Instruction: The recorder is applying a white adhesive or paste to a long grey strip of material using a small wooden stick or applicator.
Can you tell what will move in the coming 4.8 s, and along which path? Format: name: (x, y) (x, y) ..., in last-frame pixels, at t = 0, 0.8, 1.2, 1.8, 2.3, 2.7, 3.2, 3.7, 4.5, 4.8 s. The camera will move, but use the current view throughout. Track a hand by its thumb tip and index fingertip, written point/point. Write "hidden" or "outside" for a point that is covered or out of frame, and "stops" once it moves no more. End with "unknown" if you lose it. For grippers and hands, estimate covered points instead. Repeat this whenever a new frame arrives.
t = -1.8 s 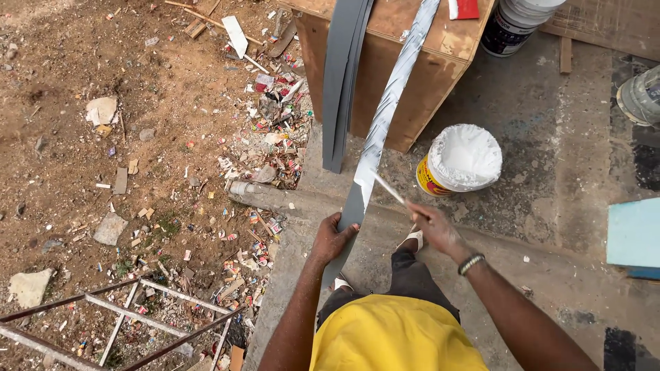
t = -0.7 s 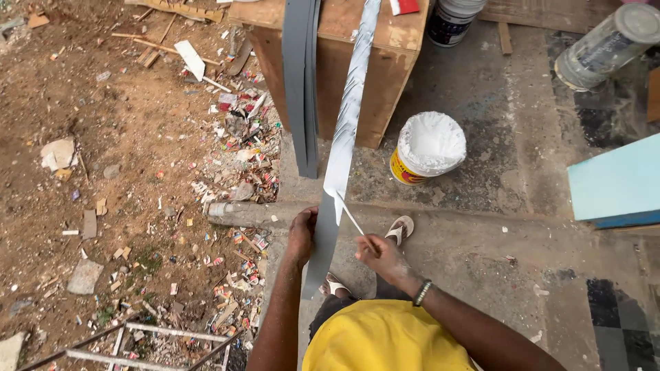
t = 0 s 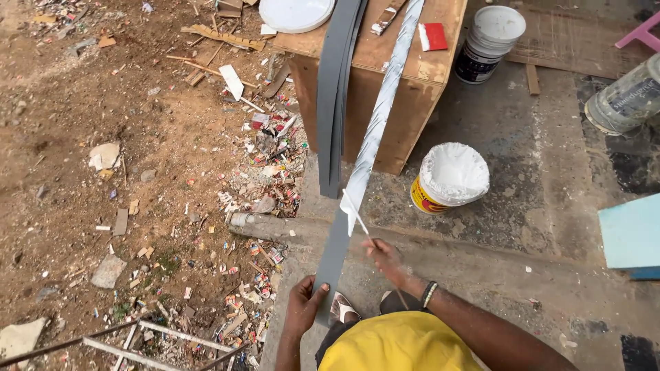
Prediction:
long grey glue-coated strip: (369, 153) (365, 199) (360, 200) (340, 199) (343, 203) (342, 208) (339, 212) (340, 210) (334, 220) (335, 218)
wooden applicator stick: (371, 241) (370, 246) (388, 240) (338, 253) (362, 262) (348, 261) (349, 330) (339, 294) (354, 244) (334, 272)
left hand: (326, 286)/(328, 285) (343, 283)/(343, 282) (338, 280)/(337, 278) (319, 273)/(321, 272) (306, 274)/(317, 272) (308, 275)/(319, 271) (296, 276)/(313, 269) (306, 283)/(314, 271) (300, 312)/(302, 307) (301, 308)/(301, 304)
right hand: (368, 251)/(366, 246) (388, 267)/(375, 253) (404, 257)/(394, 242) (354, 271)/(346, 255) (377, 282)/(370, 265) (367, 278)/(358, 263) (364, 352)/(359, 326) (323, 301)/(328, 302) (368, 259)/(361, 246) (353, 281)/(342, 270)

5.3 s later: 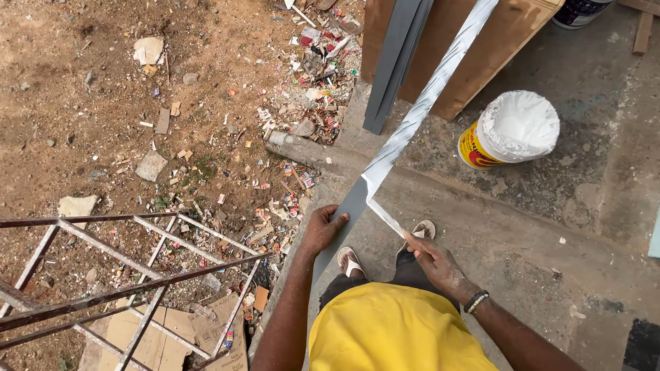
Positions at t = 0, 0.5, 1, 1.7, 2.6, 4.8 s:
long grey glue-coated strip: (398, 140) (394, 146) (386, 156) (383, 165) (385, 167) hidden
wooden applicator stick: (398, 229) (381, 198) (389, 247) (373, 217) (376, 220) (518, 142)
left hand: (346, 216)/(347, 215) (351, 216)/(351, 212) (337, 215)/(350, 208) (327, 192)/(352, 206) (315, 182)/(357, 200) unknown
right hand: (414, 247)/(406, 227) (396, 213)/(386, 198) (405, 268)/(397, 248) (385, 243)/(379, 222) (389, 250)/(386, 227) (524, 151)/(525, 147)

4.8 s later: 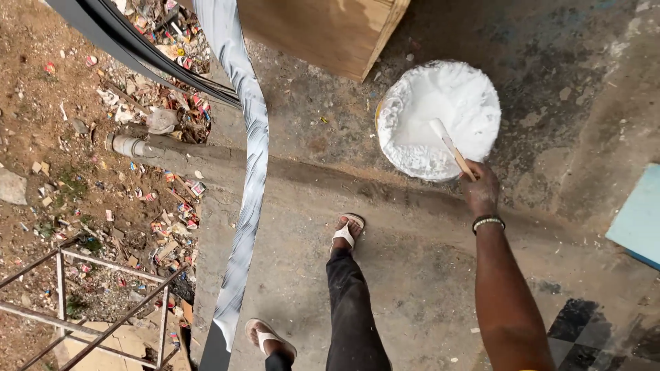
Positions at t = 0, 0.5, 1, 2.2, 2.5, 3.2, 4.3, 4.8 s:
long grey glue-coated strip: hidden hidden (287, 176) outside outside outside outside outside
wooden applicator stick: (456, 153) (510, 199) (546, 269) outside outside outside (260, 369) (267, 354)
right hand: (462, 172)/(466, 161) (519, 208)/(504, 191) (562, 289)/(520, 246) outside outside outside outside/(276, 366) (289, 370)/(280, 349)

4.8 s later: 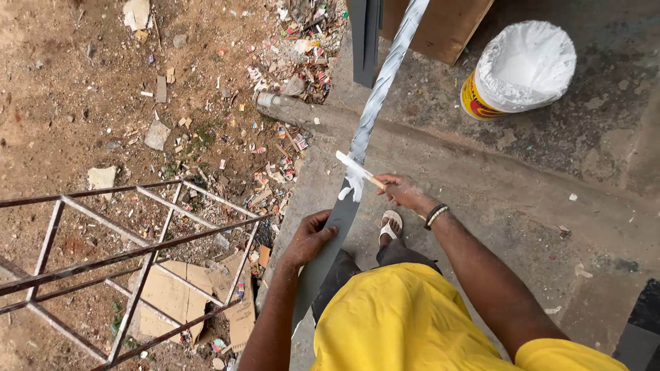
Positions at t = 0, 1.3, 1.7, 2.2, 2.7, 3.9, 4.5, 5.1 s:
long grey glue-coated strip: (357, 157) (360, 169) (358, 170) (367, 170) (365, 171) (373, 159) (375, 158) (381, 158)
wooden applicator stick: (369, 176) (367, 189) (380, 222) (383, 184) (380, 218) (389, 218) (404, 182) (389, 212)
left hand: (333, 230)/(341, 216) (343, 212)/(348, 207) (337, 219)/(348, 201) (351, 220)/(356, 204) (345, 220)/(354, 199) (350, 223)/(358, 199) (350, 224)/(356, 201) (352, 207)/(363, 197)
right hand: (386, 187)/(377, 178) (389, 204)/(378, 193) (403, 243)/(394, 224) (402, 193)/(391, 186) (399, 241)/(392, 223) (408, 242)/(400, 223) (414, 184)/(403, 176) (406, 239)/(399, 219)

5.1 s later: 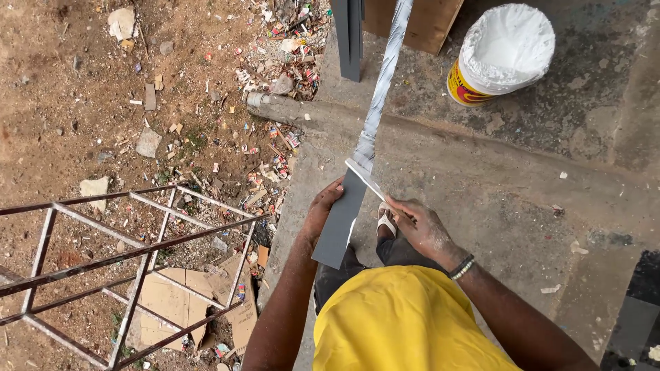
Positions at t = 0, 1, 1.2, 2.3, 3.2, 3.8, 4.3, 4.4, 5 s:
long grey glue-coated strip: (368, 137) (330, 146) (321, 128) (371, 43) (352, 147) (341, 137) (336, 139) (338, 135) (343, 122)
wooden applicator stick: (378, 192) (339, 230) (356, 251) (340, 247) (395, 232) (362, 243) (371, 230) (360, 226) (361, 283)
left hand: (341, 188)/(352, 178) (305, 217)/(322, 202) (298, 219)/(313, 201) (322, 191)/(346, 195) (339, 181)/(371, 188) (338, 170)/(364, 171) (331, 173)/(356, 175) (331, 173)/(358, 176) (337, 158)/(362, 157)
right hand: (396, 217)/(388, 198) (351, 262)/(351, 241) (353, 278)/(354, 263) (333, 258)/(333, 254) (413, 260)/(408, 237) (373, 274)/(372, 251) (390, 262)/(386, 242) (381, 252)/(376, 233) (386, 312)/(377, 290)

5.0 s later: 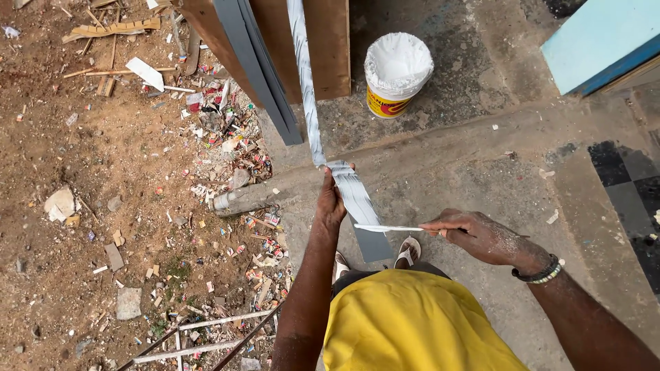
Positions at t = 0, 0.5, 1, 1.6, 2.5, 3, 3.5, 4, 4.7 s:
long grey glue-coated strip: (315, 142) (316, 135) (315, 148) (323, 148) (312, 124) (333, 153) (329, 154) (321, 154) (323, 148)
wooden applicator stick: (407, 229) (419, 201) (398, 218) (398, 195) (434, 254) (386, 206) (395, 183) (417, 228) (373, 194)
left hand: (326, 169)/(342, 164) (329, 167)/(345, 163) (333, 170)/(349, 167) (343, 169)/(358, 168) (331, 168)/(343, 164) (336, 179)/(354, 175) (332, 175)/(350, 172) (324, 168)/(342, 163) (326, 173)/(346, 170)
right hand: (440, 233)/(422, 227) (454, 219)/(436, 208) (424, 232)/(410, 219) (433, 203)/(418, 196) (473, 258)/(451, 253) (412, 222)/(401, 211) (423, 191)/(411, 185) (451, 226)/(430, 221) (401, 207)/(388, 199)

